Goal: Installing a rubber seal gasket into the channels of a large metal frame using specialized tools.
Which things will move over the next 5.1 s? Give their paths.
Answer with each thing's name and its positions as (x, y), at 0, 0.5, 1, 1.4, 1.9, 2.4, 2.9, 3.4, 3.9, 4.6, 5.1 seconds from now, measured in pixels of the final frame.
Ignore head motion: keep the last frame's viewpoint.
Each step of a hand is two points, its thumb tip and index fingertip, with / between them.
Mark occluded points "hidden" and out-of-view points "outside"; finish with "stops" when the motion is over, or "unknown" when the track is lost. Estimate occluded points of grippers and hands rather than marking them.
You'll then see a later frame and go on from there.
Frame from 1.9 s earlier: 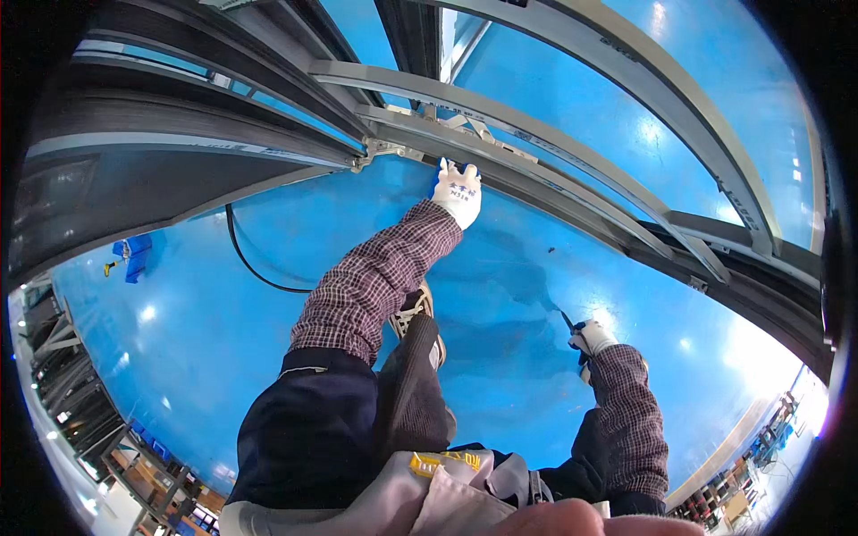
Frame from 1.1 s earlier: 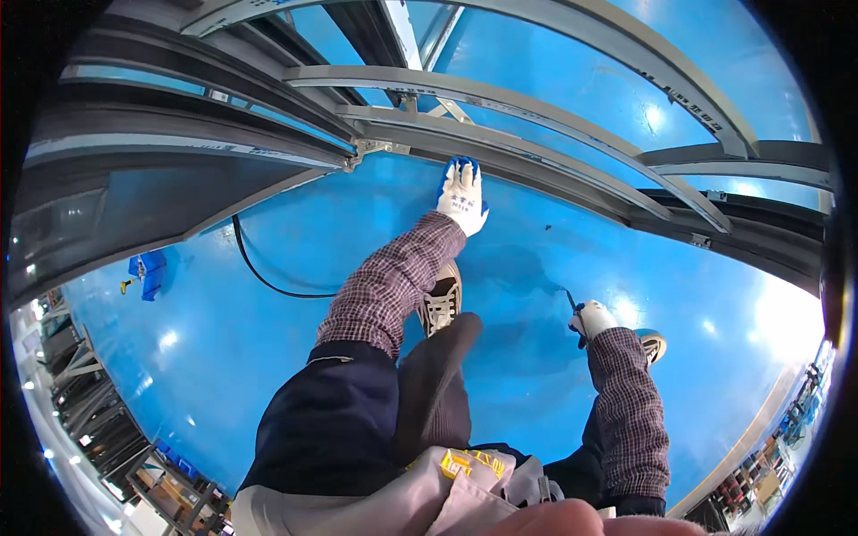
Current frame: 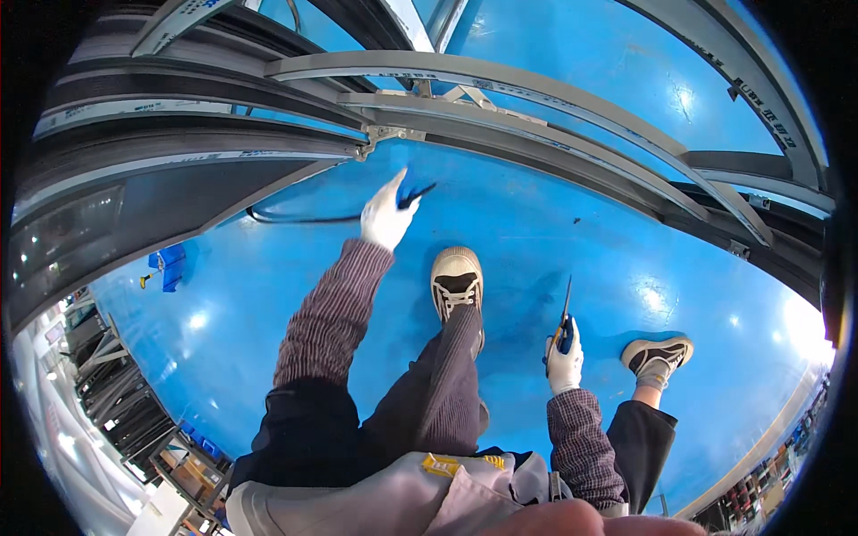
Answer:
large metal scissors: (562, 326) (559, 317) (586, 354) (602, 392) (606, 447) outside (700, 458) (687, 451) (669, 462) (682, 469) (663, 455)
long black rubber gasket strip: (328, 220) (292, 249) (284, 293) (301, 340) (240, 393) outside (609, 517) (652, 447) (631, 484) (622, 484) (614, 449)
left hand: (414, 200)/(403, 168) (396, 191)/(391, 175) (327, 374)/(326, 370) (332, 366)/(333, 359) (216, 351)/(218, 333) unknown
right hand: (550, 342)/(571, 322) (550, 332)/(568, 308) (573, 366)/(596, 342) (582, 405)/(610, 381) (582, 456)/(610, 434) outside/(650, 518) (668, 479)/(713, 439) (643, 476)/(701, 447) (632, 485)/(683, 453) (643, 484)/(698, 464) (626, 473)/(680, 449)

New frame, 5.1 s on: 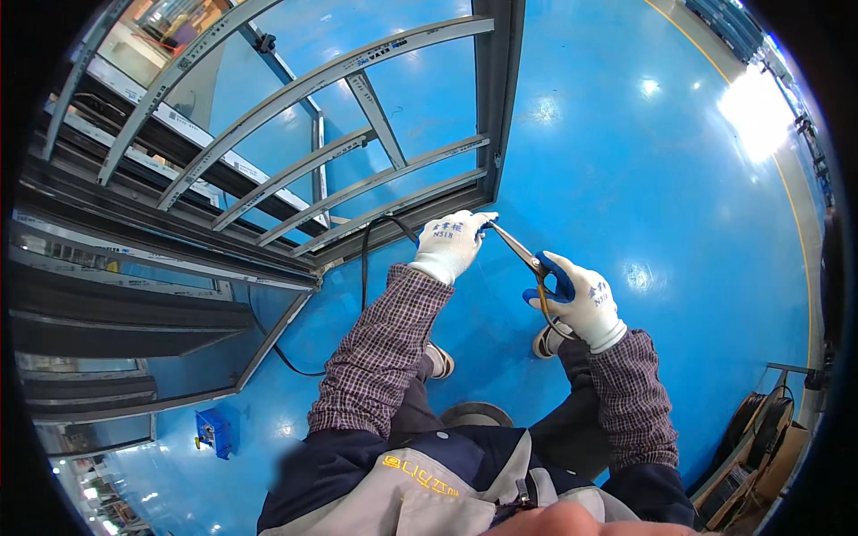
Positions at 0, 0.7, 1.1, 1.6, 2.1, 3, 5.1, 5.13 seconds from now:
large metal scissors: (536, 268) (538, 256) (538, 249) (530, 258) (533, 265) (531, 257) (526, 261) (533, 257)
long black rubber gasket strip: (367, 239) (482, 290) (481, 283) (384, 245) (374, 240) (407, 247) (461, 298) (460, 301)
left hand: (480, 232)/(486, 215) (495, 219)/(505, 209) (493, 219)/(502, 211) (483, 226)/(491, 210) (478, 222)/(487, 204) (489, 224)/(493, 206) (489, 238)/(490, 226) (489, 239)/(490, 227)

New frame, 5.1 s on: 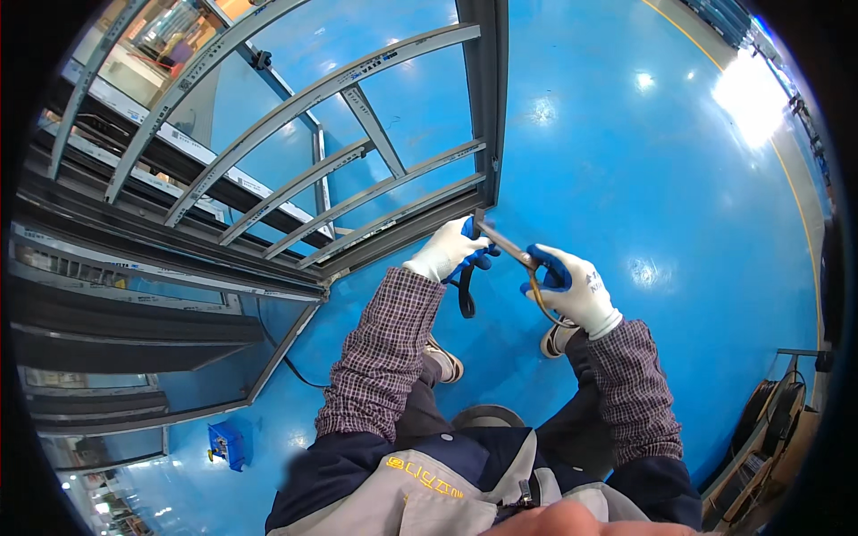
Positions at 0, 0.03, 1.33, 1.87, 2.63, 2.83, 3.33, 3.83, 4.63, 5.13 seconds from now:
large metal scissors: (527, 261) (534, 257) (564, 233) (547, 243) (546, 244) (528, 258) (541, 250) (548, 249) (517, 263) (516, 263)
long black rubber gasket strip: (465, 301) (465, 305) (459, 306) (452, 311) (448, 313) stops
right hand: (538, 281)/(549, 241) (538, 281)/(549, 241) (553, 266)/(566, 228) (547, 270)/(559, 227) (548, 273)/(558, 230) (542, 282)/(547, 235) (546, 277)/(554, 234) (549, 277)/(556, 236) (536, 284)/(541, 239) (529, 284)/(539, 241)

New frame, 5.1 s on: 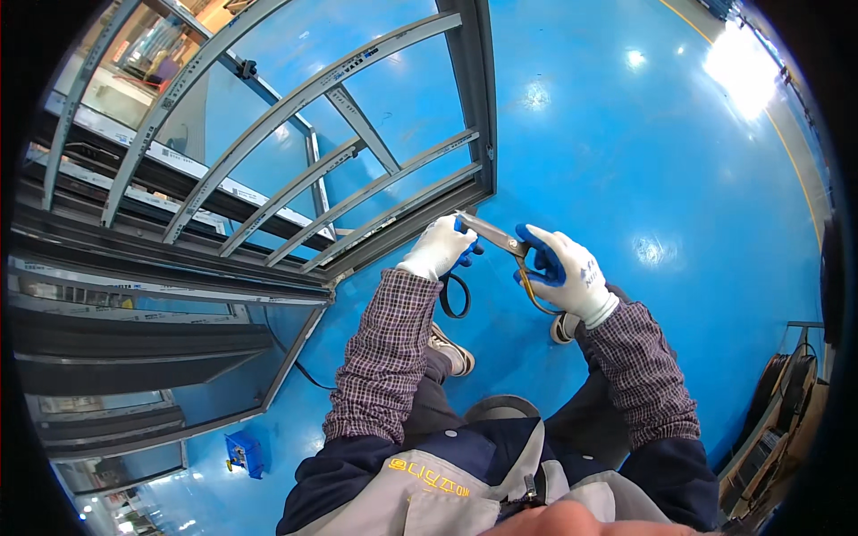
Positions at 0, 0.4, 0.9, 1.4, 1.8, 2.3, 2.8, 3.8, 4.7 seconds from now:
large metal scissors: (517, 251) (523, 232) (525, 246) (525, 247) (524, 249) (523, 250) (524, 250) (548, 230) (628, 200)
long black rubber gasket strip: (448, 307) (447, 307) (447, 307) (450, 300) (450, 299) (450, 299) (452, 295) (518, 239) (471, 196)
left hand: (474, 232)/(474, 232) (474, 231)/(472, 228) (471, 228)/(471, 226) (470, 225)/(469, 227) (469, 226)/(467, 226) (469, 225)/(467, 225) (471, 223)/(466, 223) (509, 237)/(511, 222) (382, 175)/(397, 171)
right hand: (532, 271)/(539, 226) (531, 267)/(541, 223) (535, 278)/(543, 239) (534, 274)/(543, 235) (533, 275)/(543, 237) (532, 276)/(543, 239) (532, 275)/(543, 238) (536, 250)/(548, 208) (602, 198)/(600, 173)

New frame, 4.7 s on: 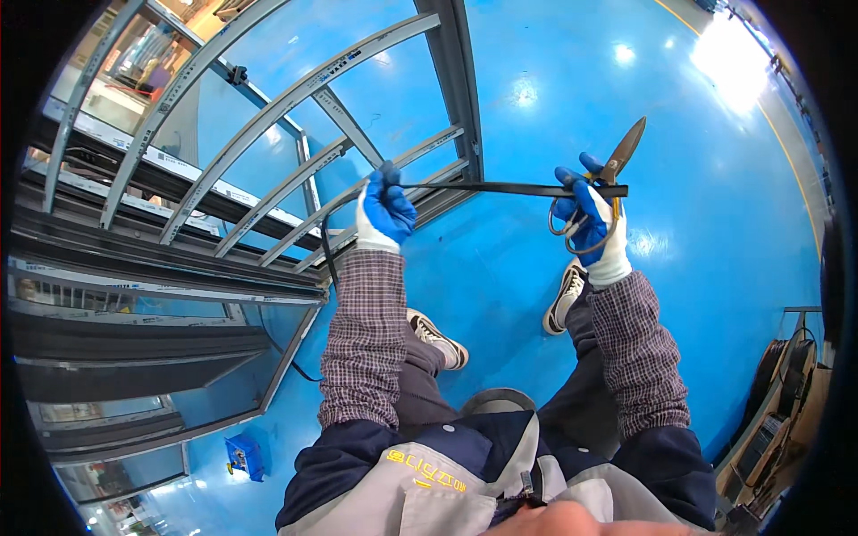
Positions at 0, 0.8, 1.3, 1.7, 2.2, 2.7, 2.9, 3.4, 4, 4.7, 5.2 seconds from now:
large metal scissors: (606, 180) (521, 290) (499, 308) stops
long black rubber gasket strip: (456, 186) (388, 229) (373, 281) (386, 280) (386, 272) (383, 272) (384, 268) (374, 256) (344, 275) stops
left hand: (371, 171)/(385, 166) (354, 225)/(365, 220) (379, 274)/(388, 269) (354, 286)/(359, 278) (354, 281)/(358, 277) (349, 283)/(353, 278) (351, 284)/(354, 277) (349, 273)/(349, 268) (349, 282)/(338, 288) (389, 280)/(371, 267) (384, 281)/(363, 266)
right hand: (584, 182)/(582, 159) (512, 300)/(527, 293) (461, 277)/(460, 281) (453, 234)/(453, 237) (448, 219)/(450, 222) (456, 222)/(463, 233) (454, 217)/(465, 220) (448, 205)/(451, 215) (457, 209)/(457, 219) stops

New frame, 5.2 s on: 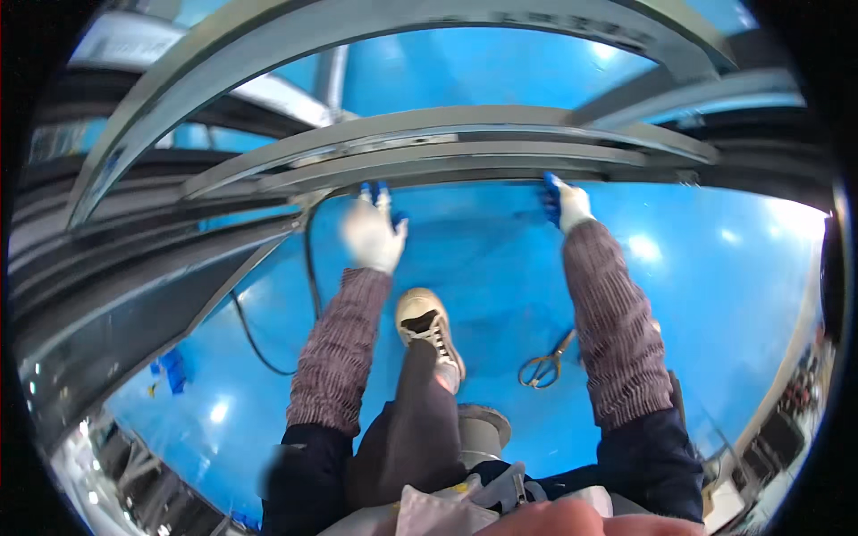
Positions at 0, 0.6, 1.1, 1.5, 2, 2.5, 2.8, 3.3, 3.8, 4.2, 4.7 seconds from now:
large metal scissors: (550, 362) (552, 357) (519, 335) (341, 252) (352, 241) (365, 235) (347, 240) (352, 235) (356, 234) (367, 273) (422, 328)
long black rubber gasket strip: (335, 192) (316, 268) (321, 276) (319, 270) (327, 271) (338, 266) (317, 273) (327, 270) (319, 271) (340, 215) (385, 284)
left hand: (402, 220)/(380, 188) (410, 221)/(390, 189) (423, 219)/(403, 185) (423, 217)/(399, 185) (437, 216)/(414, 188) (443, 212)/(424, 181) (419, 223)/(403, 193) (431, 231)/(415, 200) (415, 226)/(394, 206) (319, 231)/(304, 212) (368, 301)/(384, 276)
right hand: (550, 175)/(546, 187) (540, 371)/(575, 361) (523, 339)/(528, 309) (367, 240)/(369, 241) (353, 220)/(380, 190) (389, 211)/(402, 185) (352, 222)/(368, 196) (362, 222)/(370, 197) (358, 229)/(374, 202) (386, 279)/(385, 267) (451, 346)/(444, 321)

